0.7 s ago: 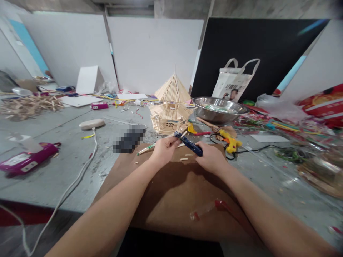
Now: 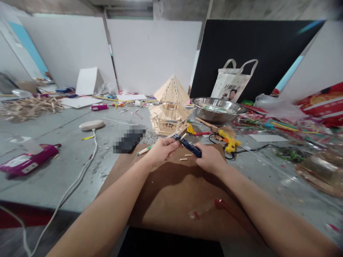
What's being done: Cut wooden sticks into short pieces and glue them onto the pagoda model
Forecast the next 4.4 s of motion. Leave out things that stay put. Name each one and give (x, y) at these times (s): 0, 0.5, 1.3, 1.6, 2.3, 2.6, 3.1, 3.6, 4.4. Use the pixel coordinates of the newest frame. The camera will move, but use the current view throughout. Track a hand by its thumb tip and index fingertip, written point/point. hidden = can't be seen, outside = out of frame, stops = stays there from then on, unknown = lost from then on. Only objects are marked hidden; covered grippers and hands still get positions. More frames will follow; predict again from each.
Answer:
blue-handled cutters: (192, 148) (192, 147) (191, 149) (193, 149) (199, 141) (196, 142) stops
left hand: (181, 142)/(182, 148) (178, 142)/(178, 148) (180, 144)/(180, 150) (177, 148)/(174, 155) (176, 143)/(176, 148) (177, 142)/(177, 145) (181, 159)/(181, 160) (179, 158)/(178, 162) (179, 159)/(176, 163)
right hand: (198, 156)/(193, 150) (196, 155)/(194, 149) (194, 157)/(193, 154) (193, 156)/(198, 159) (197, 147)/(202, 141) (197, 148)/(198, 139) (196, 148)/(202, 141) (196, 149)/(201, 142) (195, 151)/(200, 145)

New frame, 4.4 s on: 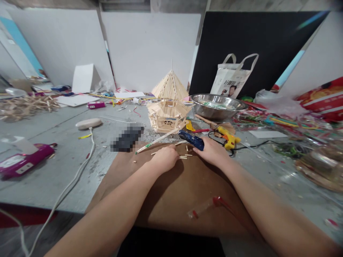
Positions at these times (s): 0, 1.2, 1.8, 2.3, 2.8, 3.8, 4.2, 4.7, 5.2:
long wooden stick: (175, 145) (173, 137) stops
clear and red plastic wrapper: (208, 206) (208, 206) (208, 206) (224, 236) hidden hidden hidden hidden hidden
left hand: (178, 157)/(175, 161) (175, 137)/(175, 141) (180, 141)/(178, 145) (181, 141)/(176, 145) (181, 140)/(176, 145) (181, 139)/(181, 145) (181, 140)/(180, 146) (177, 141)/(177, 146) (179, 137)/(176, 144)
right hand: (195, 148)/(199, 142) (195, 146)/(195, 137) (195, 153)/(190, 143) (193, 153)/(191, 146) (194, 153)/(193, 148) (194, 151)/(192, 145) (197, 154)/(192, 145) (194, 154)/(192, 149) (193, 152)/(193, 148)

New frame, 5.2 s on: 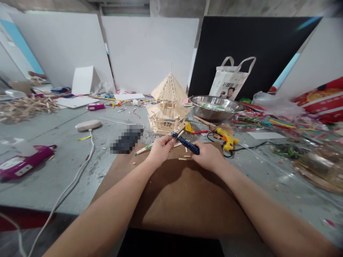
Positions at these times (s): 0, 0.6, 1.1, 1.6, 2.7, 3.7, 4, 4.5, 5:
left hand: (179, 139)/(175, 146) (179, 141)/(178, 146) (179, 142)/(176, 145) (179, 142)/(181, 146) (176, 147)/(173, 154) (177, 158)/(178, 159) stops

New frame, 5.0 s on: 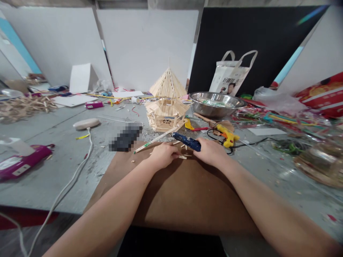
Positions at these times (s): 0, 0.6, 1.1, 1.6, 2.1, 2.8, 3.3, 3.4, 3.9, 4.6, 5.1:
blue-handled cutters: (191, 143) (192, 142) (195, 137) (190, 142) (190, 144) (190, 145) (189, 145) (189, 146) (192, 153) (199, 141) (200, 142)
long wooden stick: (173, 144) (173, 143) (171, 135) (172, 138) (173, 139) (173, 140) (173, 141) (172, 141) (167, 147) (164, 145) (164, 145)
left hand: (178, 155)/(179, 155) (176, 153)/(177, 155) (174, 135)/(172, 137) (177, 138)/(172, 141) (179, 140)/(173, 143) (179, 139)/(172, 143) (179, 140)/(175, 144) (178, 141)/(175, 146) (176, 150)/(177, 155) (175, 147)/(176, 148) (175, 146)/(175, 148)
right hand: (195, 150)/(197, 145) (195, 149)/(197, 144) (197, 146)/(196, 136) (194, 151)/(191, 141) (193, 151)/(190, 142) (192, 152)/(191, 146) (190, 153)/(191, 148) (190, 153)/(191, 149) (193, 161)/(199, 166) (195, 148)/(202, 144) (196, 146)/(205, 141)

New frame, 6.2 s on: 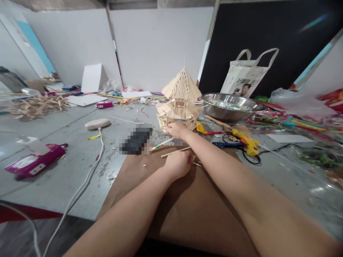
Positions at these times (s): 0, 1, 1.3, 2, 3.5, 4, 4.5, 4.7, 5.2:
chopsticks in green-printed sleeve: (163, 143) (163, 143) (163, 143) (163, 143) (152, 149) (155, 149) stops
right hand: (169, 130)/(168, 134) (168, 128)/(169, 133) (171, 125)/(171, 130) (173, 132)/(171, 131) (157, 142)/(165, 140) (157, 139)/(166, 132) (160, 136)/(168, 141) (184, 139)/(186, 147) (208, 158)/(201, 157)

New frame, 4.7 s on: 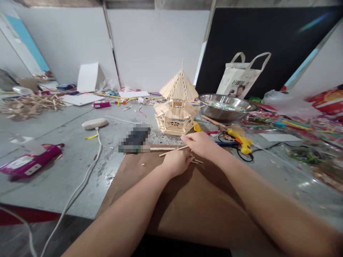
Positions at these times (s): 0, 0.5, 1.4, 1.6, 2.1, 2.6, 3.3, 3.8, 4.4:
short wooden stick piece: hidden hidden (189, 149) (189, 147) (190, 149) (191, 149) (216, 150) (232, 182) (189, 139)
left hand: (191, 158)/(190, 158) (187, 154)/(189, 154) (189, 152)/(189, 157) (188, 151)/(187, 156) (187, 152)/(187, 156) (188, 153)/(187, 157) (218, 153)/(223, 169) (232, 184)/(224, 201) (188, 142)/(188, 147)
right hand: (182, 138)/(184, 146) (204, 156)/(198, 156) (206, 151)/(203, 153) (215, 142)/(211, 144) (222, 150)/(218, 150) (238, 131)/(235, 132) (244, 76)/(238, 73) (215, 93)/(211, 97) (196, 162)/(197, 164)

